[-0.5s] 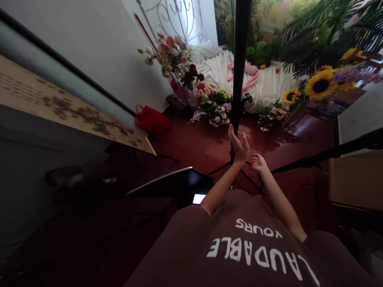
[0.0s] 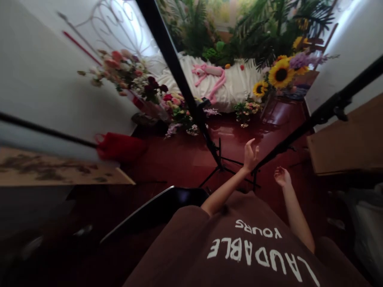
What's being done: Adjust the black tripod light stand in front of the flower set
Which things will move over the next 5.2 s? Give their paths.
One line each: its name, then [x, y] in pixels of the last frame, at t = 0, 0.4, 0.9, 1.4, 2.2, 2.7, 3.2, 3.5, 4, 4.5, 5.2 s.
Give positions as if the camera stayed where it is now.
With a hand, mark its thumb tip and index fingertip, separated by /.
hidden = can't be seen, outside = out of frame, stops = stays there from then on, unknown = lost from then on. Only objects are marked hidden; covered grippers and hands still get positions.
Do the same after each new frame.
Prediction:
black tripod light stand: [308, 125] [323, 109] [323, 109] [323, 111] [319, 116] [318, 116] [316, 117] [315, 115] [315, 117] [305, 129] [305, 129]
left hand: [258, 147]/[255, 139] [291, 146]/[290, 138] [290, 146]/[287, 140] [290, 146]/[287, 140] [288, 146]/[287, 139] [287, 146]/[286, 139] [290, 146]/[287, 140] [290, 146]/[286, 141] [289, 148]/[286, 141] [225, 156]/[209, 150] [213, 139]/[211, 137]
right hand: [280, 168]/[280, 168] [296, 148]/[293, 150] [291, 150]/[295, 149] [294, 154]/[297, 146] [294, 125]/[296, 119] [287, 145]/[300, 129] [297, 150]/[303, 140] [297, 142]/[297, 139] [294, 148]/[292, 147] [278, 174]/[275, 171] [225, 147]/[224, 155]

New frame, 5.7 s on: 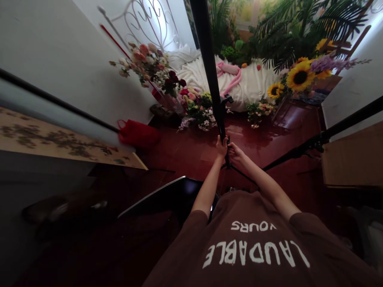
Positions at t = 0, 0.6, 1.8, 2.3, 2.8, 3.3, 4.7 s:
black tripod light stand: [215, 96] [213, 93] [216, 94] [216, 98] [217, 107] [217, 99] [217, 99]
black tripod light stand: [320, 139] [320, 139] [320, 139] [320, 139] [320, 139] [320, 139] [343, 120]
left hand: [225, 137]/[225, 137] [226, 138]/[224, 137] [226, 138]/[224, 136] [227, 138]/[224, 136] [227, 140]/[223, 137] [231, 160]/[230, 158] [303, 152]/[302, 146]
right hand: [227, 145]/[233, 147] [216, 124]/[223, 98] [230, 149]/[234, 141] [231, 143]/[230, 144] unknown

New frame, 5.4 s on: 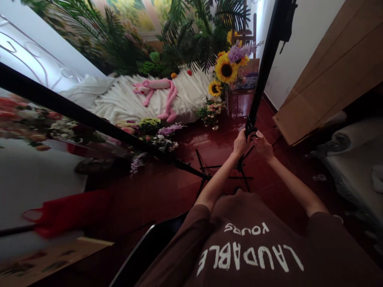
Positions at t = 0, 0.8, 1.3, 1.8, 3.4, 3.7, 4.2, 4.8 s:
black tripod light stand: [257, 96] [262, 94] [261, 96] [259, 96] [243, 122] stops
left hand: [251, 134]/[248, 130] [257, 108]/[254, 101] [255, 109]/[253, 103] [243, 140]/[243, 135] [179, 157]/[174, 155] [179, 157]/[175, 155] [178, 159]/[173, 158] [158, 150]/[159, 148]
right hand: [255, 141]/[253, 133] [257, 134]/[256, 134] [255, 134]/[254, 132] [256, 134]/[254, 130] [182, 165]/[186, 164] [186, 167]/[186, 163] [187, 168]/[184, 163] [183, 164]/[188, 165]

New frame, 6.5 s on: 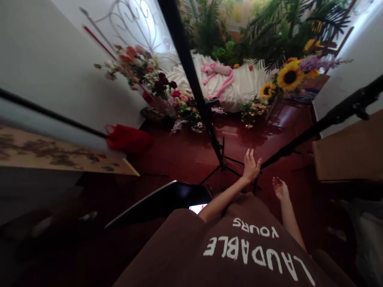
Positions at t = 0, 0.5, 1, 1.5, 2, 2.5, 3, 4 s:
black tripod light stand: [314, 129] [339, 115] [342, 112] [345, 110] [339, 113] [339, 114] [339, 116] [333, 119]
left hand: [261, 159]/[253, 149] [295, 149]/[293, 140] [294, 149]/[291, 144] [293, 149]/[291, 144] [293, 149]/[291, 143] [294, 150]/[292, 143] [289, 150]/[289, 140] [294, 150]/[289, 143]
right hand: [279, 181]/[278, 178] [286, 182]/[284, 181] [301, 147]/[296, 154] [298, 154]/[301, 152] [308, 148]/[330, 136] unknown

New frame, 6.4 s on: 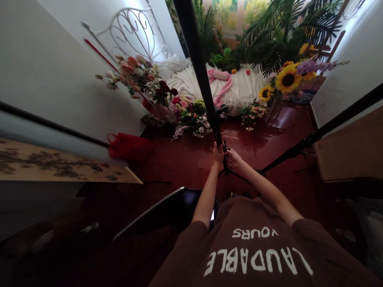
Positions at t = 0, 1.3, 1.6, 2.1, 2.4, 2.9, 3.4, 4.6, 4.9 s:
black tripod light stand: [317, 135] [317, 135] [317, 135] [317, 135] [317, 135] [317, 135] [317, 135] [348, 113] [346, 115]
left hand: [221, 144]/[221, 142] [223, 144]/[218, 138] [224, 143]/[222, 141] [224, 143]/[220, 140] [224, 143]/[220, 140] [218, 149]/[218, 147] [263, 152]/[262, 149] [299, 151]/[298, 145] [298, 153]/[297, 144]
right hand: [225, 152]/[232, 153] [214, 141]/[217, 128] [226, 151]/[227, 137] [228, 148]/[230, 145] [226, 147]/[228, 149] [237, 155]/[236, 152] [276, 173]/[276, 171] [304, 157]/[303, 152] [295, 144]/[297, 144]

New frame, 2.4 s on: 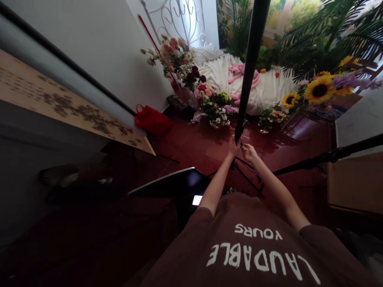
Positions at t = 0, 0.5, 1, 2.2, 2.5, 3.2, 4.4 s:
black tripod light stand: [328, 157] [328, 157] [328, 157] outside outside outside outside
left hand: [241, 137]/[238, 134] [233, 142]/[234, 140] [277, 156]/[276, 154] [316, 165]/[316, 158] stops
right hand: [242, 142]/[244, 144] [251, 152]/[250, 150] [284, 181]/[285, 179] [320, 172]/[320, 166] [314, 157]/[316, 157] [349, 130]/[339, 137] [320, 163]/[318, 162]

